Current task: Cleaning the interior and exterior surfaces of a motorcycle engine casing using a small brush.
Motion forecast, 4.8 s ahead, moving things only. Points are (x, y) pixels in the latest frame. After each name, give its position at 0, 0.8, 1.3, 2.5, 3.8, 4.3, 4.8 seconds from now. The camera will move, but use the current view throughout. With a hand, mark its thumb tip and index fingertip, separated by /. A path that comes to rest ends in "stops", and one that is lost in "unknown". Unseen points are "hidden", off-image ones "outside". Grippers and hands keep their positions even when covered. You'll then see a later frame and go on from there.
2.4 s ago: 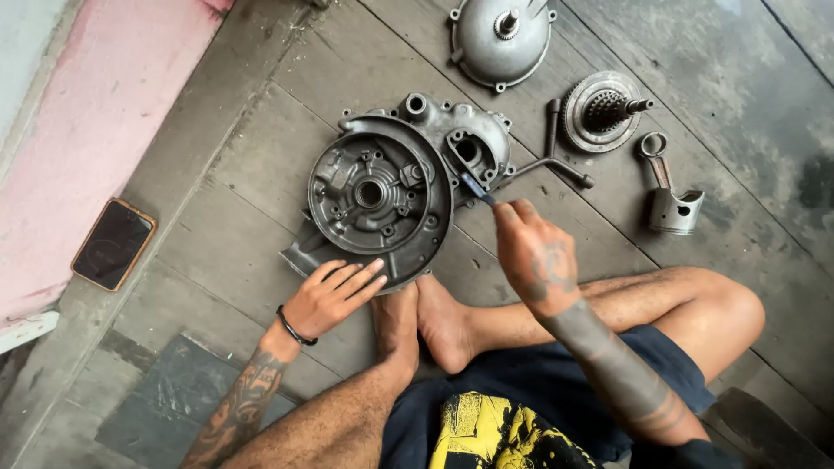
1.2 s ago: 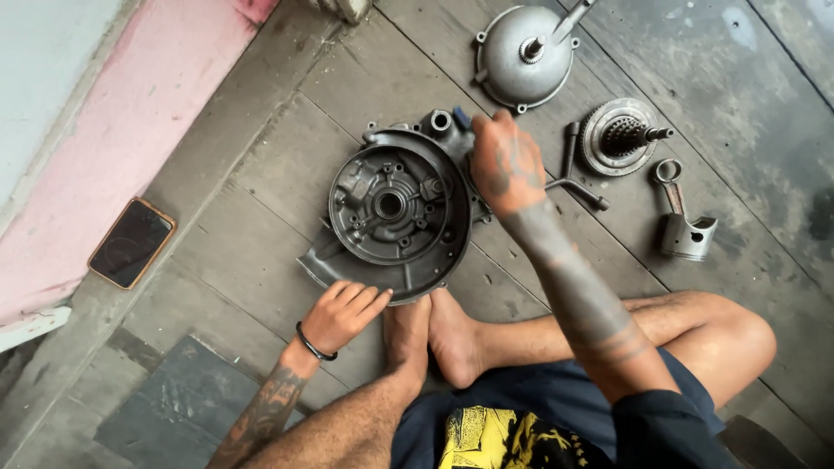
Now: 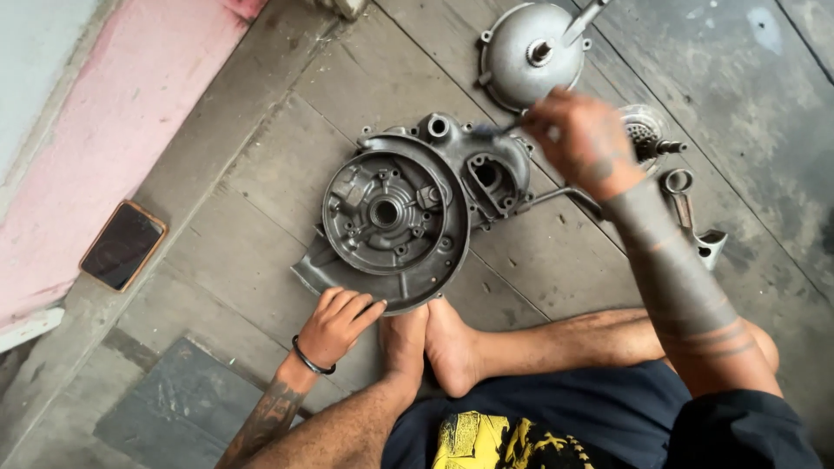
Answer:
small blue brush: (508, 128) (547, 159) (531, 141) (506, 127) (468, 141) (444, 143) (421, 145)
left hand: (367, 307)/(385, 302) (353, 305)/(382, 302) (351, 305)/(384, 301) (371, 312)/(390, 305) (356, 305)/(312, 269) stops
right hand: (531, 130)/(531, 126) (561, 172)/(559, 168) (541, 152)/(544, 152) (523, 138)/(523, 136) (475, 144)/(482, 160) (422, 224)/(426, 232) (388, 171)/(386, 175)

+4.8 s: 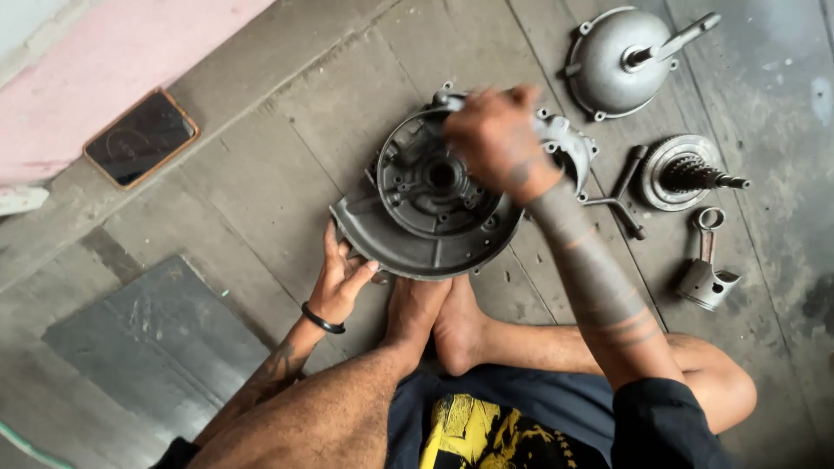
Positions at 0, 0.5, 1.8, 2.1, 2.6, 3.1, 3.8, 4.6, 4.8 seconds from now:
small blue brush: (499, 122) (476, 116) (441, 221) (457, 197) (489, 176) (512, 160) (544, 137) (515, 156) (479, 160)
left hand: (371, 267)/(333, 214) (373, 267)/(335, 217) (378, 268)/(335, 221) (382, 268)/(340, 220) (379, 269)/(338, 221) (373, 260)/(342, 207) (370, 253)/(355, 218) (375, 274)/(369, 239) (382, 275)/(380, 244)
right hand: (457, 136)/(454, 140) (478, 116)/(484, 117) (461, 238)/(448, 242) (462, 206)/(451, 209) (494, 176)/(498, 181) (475, 189)/(480, 187) (483, 182)/(478, 178) (479, 158)/(483, 161) (438, 181)/(450, 189)

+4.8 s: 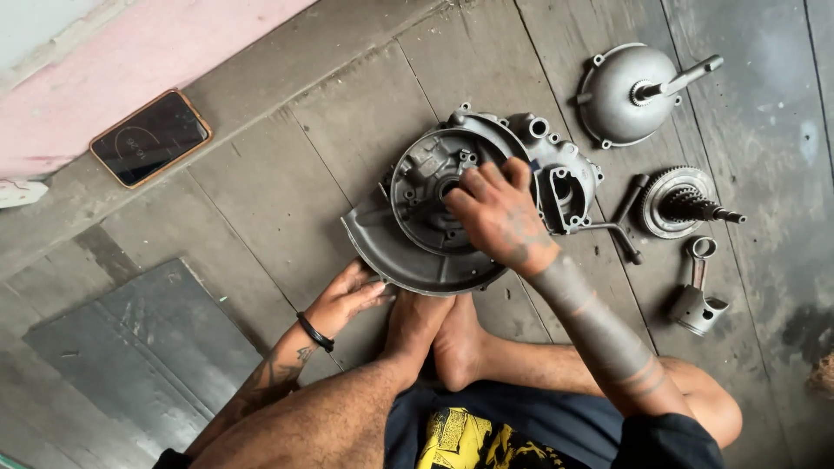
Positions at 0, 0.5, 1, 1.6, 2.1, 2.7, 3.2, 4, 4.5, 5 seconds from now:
grey metal engine casing: (469, 198) (474, 197) (467, 198) (469, 194) (464, 194) (464, 190) (454, 186) (456, 181) (457, 183) (455, 203)
small blue brush: (489, 180) (491, 148) (482, 146) (453, 169) (464, 162) (515, 241) (544, 268) (537, 200) (555, 202) (581, 280)
left hand: (381, 288)/(379, 256) (383, 292)/(382, 256) (386, 288)/(382, 249) (385, 289)/(383, 251) (380, 284)/(379, 257) (360, 235)/(318, 194) (348, 226)/(311, 183) (382, 244)/(337, 207) (380, 244)/(337, 208) (397, 289)/(416, 263)
right hand: (447, 199)/(458, 206) (465, 156)/(471, 168) (450, 149)/(461, 157) (403, 219)/(426, 183) (439, 179)/(446, 184) (499, 241)/(505, 243) (535, 271)/(540, 275) (505, 216)/(508, 220) (519, 215)/(525, 212) (550, 284)/(557, 277)

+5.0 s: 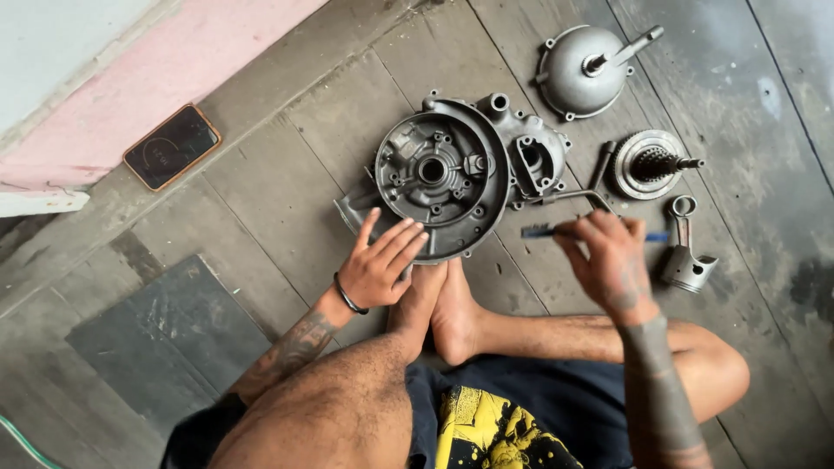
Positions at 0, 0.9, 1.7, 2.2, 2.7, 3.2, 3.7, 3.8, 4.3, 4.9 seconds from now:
grey metal engine casing: (456, 175) (495, 184) (430, 173) (437, 166) (415, 151) (415, 155) (414, 156) (415, 154) (413, 157) (424, 158)
small blue brush: (584, 233) (592, 337) (443, 241) (434, 241) (463, 189) (484, 164) (497, 146) (453, 181) (504, 118) (535, 111)
left hand: (414, 263)/(428, 232) (421, 254)/(462, 181) (429, 154)/(352, 103) (408, 149)/(362, 125) (352, 154)/(339, 133) (370, 148)/(338, 135) (357, 168)/(346, 149) (352, 173)/(351, 154) (352, 179)/(351, 159) (347, 181)/(356, 174)
right hand: (556, 242)/(561, 234) (565, 328)/(570, 322) (451, 245)/(443, 230) (426, 254)/(416, 245) (439, 203)/(434, 197) (455, 170)/(462, 166) (469, 145)/(475, 144) (432, 193)/(431, 188) (479, 117)/(484, 113) (517, 105)/(525, 101)

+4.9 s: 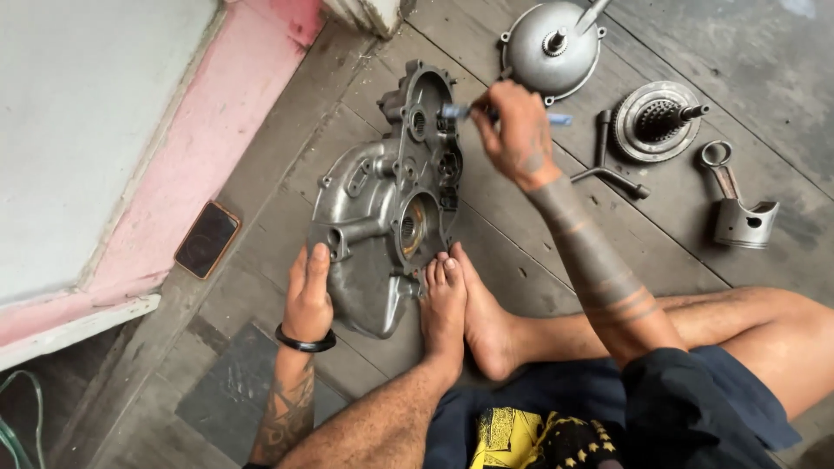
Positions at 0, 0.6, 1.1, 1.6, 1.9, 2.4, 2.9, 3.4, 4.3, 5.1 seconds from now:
grey metal engine casing: (391, 202) (403, 191) (375, 232) (359, 261) (352, 264) (349, 268) (365, 256) (363, 248) (356, 254) (358, 258)
small blue brush: (495, 115) (484, 123) (463, 147) (488, 158) (476, 135) (439, 132) (452, 133) (450, 147) (445, 158) (470, 160)
left hand: (318, 250)/(338, 234) (332, 253)/(353, 245) (453, 278)/(453, 287) (449, 305)/(450, 324) (447, 310)/(450, 325) (446, 312)/(450, 324) (456, 294)/(461, 295) (455, 286)/(460, 291) (453, 293)/(459, 302) (451, 300)/(458, 298)
right hand: (475, 115)/(480, 110) (457, 122)/(457, 114) (479, 152)/(471, 148) (479, 162)/(471, 152) (458, 143)/(446, 128) (454, 129)/(441, 130) (487, 135)/(470, 132) (483, 171)/(472, 152) (454, 168)/(452, 155) (473, 166)/(470, 155)

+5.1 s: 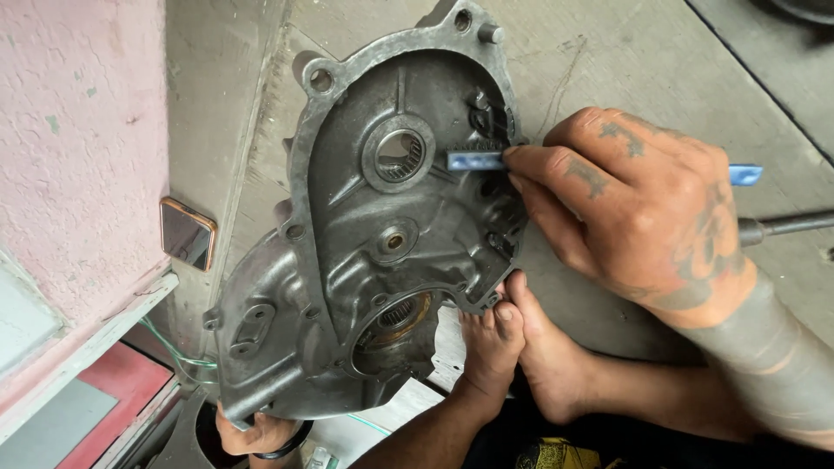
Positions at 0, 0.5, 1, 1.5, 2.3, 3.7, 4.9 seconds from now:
grey metal engine casing: (367, 250) (374, 247) (379, 251) (382, 248) (388, 217) (326, 454) (339, 375)
small blue brush: (521, 163) (475, 213) (472, 179) (454, 147) (488, 187) (470, 283) (494, 268)
left hand: (502, 306)/(515, 285) (512, 308)/(519, 316) (512, 305)/(514, 279) (516, 302)/(517, 278) (523, 283)/(521, 295) outside/(274, 405) (282, 404)/(290, 354)
right hand: (531, 170)/(520, 156) (455, 224)/(447, 205) (481, 187)/(476, 172) (466, 156)/(468, 142) (499, 204)/(489, 183) (491, 295)/(471, 283) (502, 277)/(492, 270)

